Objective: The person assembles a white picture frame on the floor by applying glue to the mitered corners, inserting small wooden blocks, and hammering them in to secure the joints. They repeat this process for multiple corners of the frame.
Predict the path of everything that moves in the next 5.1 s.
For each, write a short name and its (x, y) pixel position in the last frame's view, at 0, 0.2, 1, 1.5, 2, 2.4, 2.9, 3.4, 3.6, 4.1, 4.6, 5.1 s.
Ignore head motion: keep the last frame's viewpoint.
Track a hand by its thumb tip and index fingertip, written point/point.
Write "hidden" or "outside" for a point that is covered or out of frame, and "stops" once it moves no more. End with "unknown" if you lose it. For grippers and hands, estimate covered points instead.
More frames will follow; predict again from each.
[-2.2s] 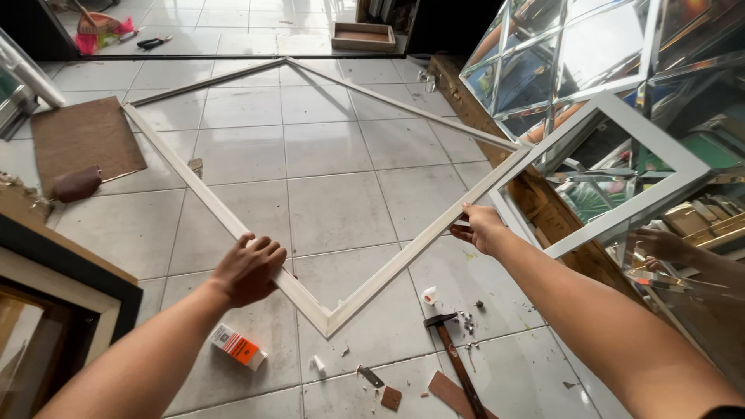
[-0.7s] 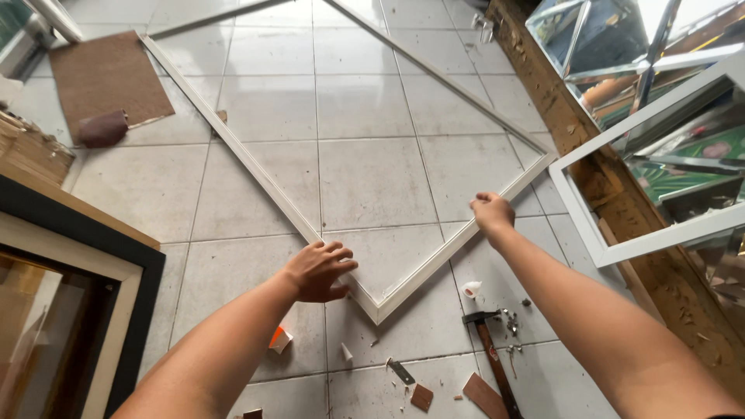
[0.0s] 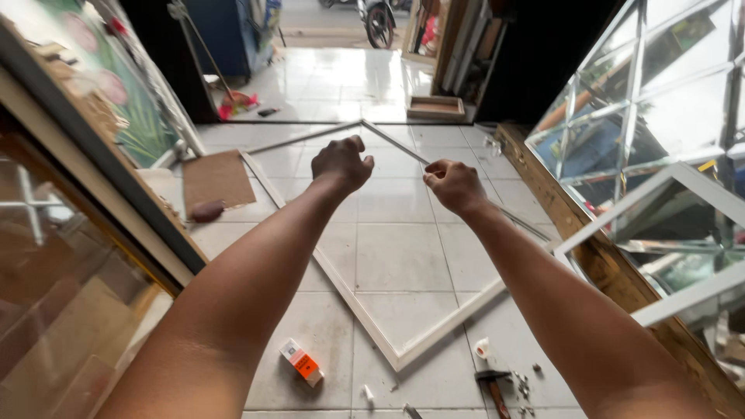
small white glue bottle: (483, 348) (483, 348) (483, 348) (483, 348) (483, 348) (483, 348) (483, 348) (483, 348) (485, 344) (431, 358) (420, 364) (419, 362)
left hand: (368, 156)/(361, 149) (367, 145)/(359, 139) (371, 338)/(378, 311) (386, 334)/(387, 318) (390, 335)/(391, 318) (392, 334)/(393, 318) (391, 339)/(392, 322) (387, 356)/(395, 339) (388, 374)/(405, 346) (366, 361)/(387, 346) (368, 360)/(392, 341) (369, 361)/(392, 340)
right hand: (427, 178)/(427, 170) (425, 163)/(425, 156) (437, 293)/(432, 287) (414, 389)/(412, 374) (380, 381)/(387, 355) (441, 325)/(454, 334) (415, 344)/(400, 361) (474, 352)/(505, 335) (473, 344)/(478, 335) (420, 359)/(429, 364) (411, 367)/(419, 370) (411, 364)/(421, 371)

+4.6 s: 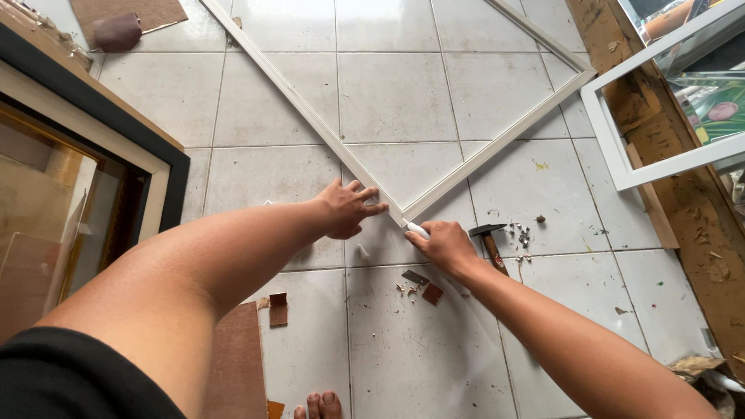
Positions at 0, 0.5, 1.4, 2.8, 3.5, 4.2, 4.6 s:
large white picture frame: (375, 44) (375, 44) (375, 44) (379, 37) outside outside outside
small white glue bottle: (417, 230) (415, 228) (414, 227) (529, 189) stops
left hand: (357, 229)/(385, 206) (358, 230)/(385, 206) (358, 231)/(384, 206) (363, 178)/(372, 177) (370, 139)/(368, 120) outside unknown
right hand: (409, 236)/(416, 237) (408, 233)/(418, 238) (408, 235)/(419, 242) (449, 217)/(441, 196) (436, 167)/(431, 146) outside outside

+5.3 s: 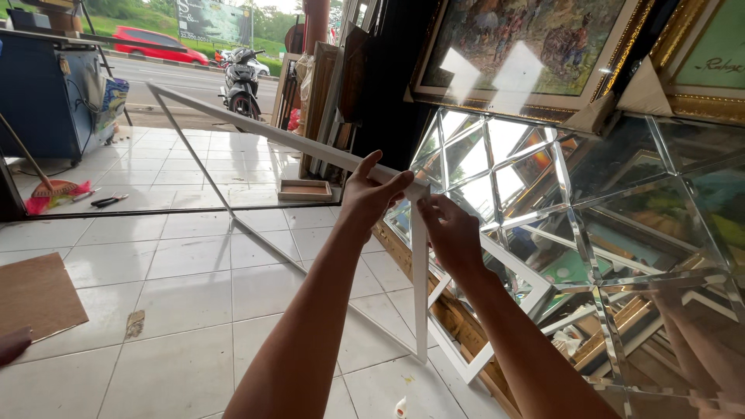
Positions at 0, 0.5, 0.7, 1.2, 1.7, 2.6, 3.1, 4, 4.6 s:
large white picture frame: (305, 209) (303, 212) (304, 211) (302, 212) (302, 210) (306, 209) (316, 215) (321, 235) (323, 235)
left hand: (412, 174)/(380, 154) (401, 178)/(372, 156) (400, 178)/(372, 155) (399, 179)/(368, 153) (399, 164)/(334, 157) (383, 171)/(351, 152) (401, 180)/(381, 152) (441, 198)/(430, 178) (447, 205)/(441, 191)
right hand: (418, 198)/(419, 203) (417, 197)/(414, 205) (408, 208)/(410, 205) (420, 199)/(413, 213) (416, 197)/(412, 199) (409, 178)/(419, 182) (409, 165)/(417, 169) (432, 181)/(448, 186) (442, 178)/(456, 189)

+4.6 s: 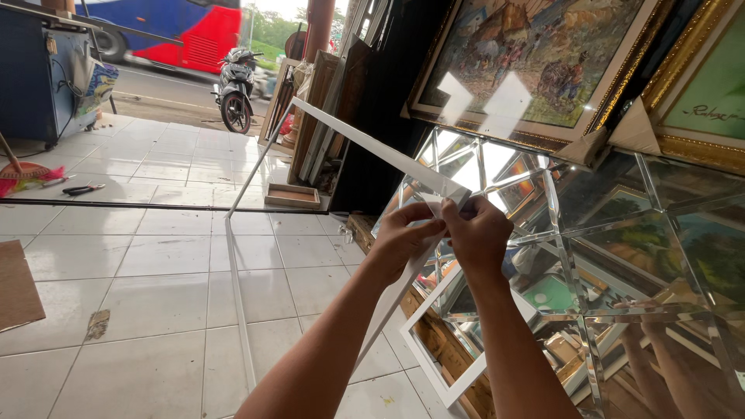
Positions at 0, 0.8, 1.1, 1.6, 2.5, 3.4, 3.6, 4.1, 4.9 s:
large white picture frame: (317, 244) (318, 248) (316, 251) (320, 258) (310, 302) (298, 327) (298, 338) (296, 364) (282, 328)
left hand: (451, 225)/(444, 210) (456, 229)/(445, 216) (457, 228)/(446, 216) (462, 236)/(446, 229) (424, 320)/(426, 332) (406, 407)/(409, 417) outside outside (394, 285)/(395, 301)
right hand: (447, 197)/(459, 209) (491, 195)/(459, 225) (489, 197)/(457, 225) (471, 205)/(440, 221) (426, 290)/(420, 320) (416, 365)/(416, 400) (413, 389)/outside (409, 409)/outside (431, 290)/(390, 313)

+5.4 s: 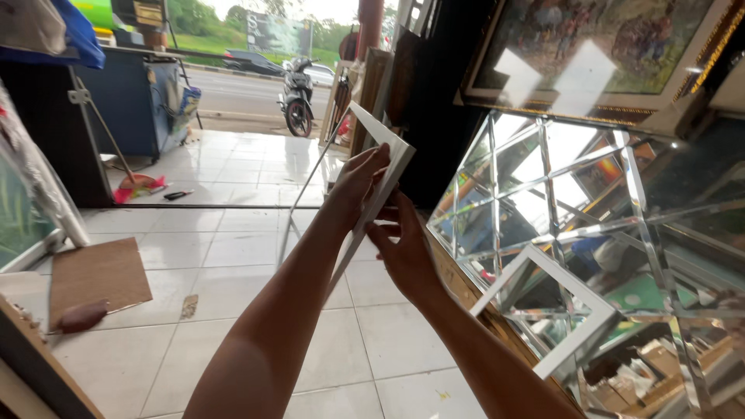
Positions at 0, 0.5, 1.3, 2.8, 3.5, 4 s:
large white picture frame: (338, 215) (308, 201) (294, 271) (305, 301) stops
left hand: (386, 151)/(392, 151) (311, 125)/(320, 121) (311, 344)/(321, 352) outside outside outside
right hand: (366, 223)/(387, 186) (357, 212)/(347, 166) (392, 344)/(376, 329) outside outside outside

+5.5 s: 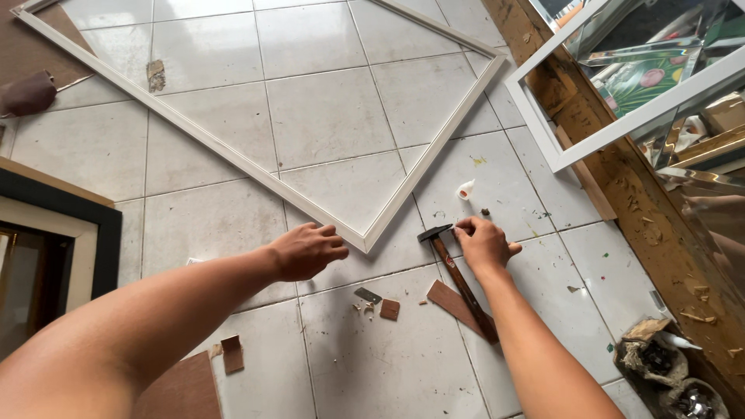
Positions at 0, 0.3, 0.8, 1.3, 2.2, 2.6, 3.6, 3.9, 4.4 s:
hammer with wooden handle: (459, 280) (459, 280) (459, 280) (459, 280) (459, 280) (459, 280) (401, 262) (394, 258) (390, 266)
small metal nail: (454, 228) (456, 227) hidden hidden (365, 242) (365, 239) (361, 245) (361, 245) hidden
left hand: (328, 256)/(339, 255) (327, 254)/(335, 255) (325, 264)/(335, 259) (328, 272)/(357, 248) (323, 271)/(356, 249) (327, 274)/(358, 248) (339, 278)/(363, 254) stops
right hand: (457, 231)/(458, 229) (462, 226)/(461, 222) (423, 219)/(420, 212) (367, 238)/(367, 234) (366, 242)/(364, 236) (369, 241)/(367, 229) (385, 256)/(379, 232) (378, 247)/(372, 223) (369, 259)/(364, 237)

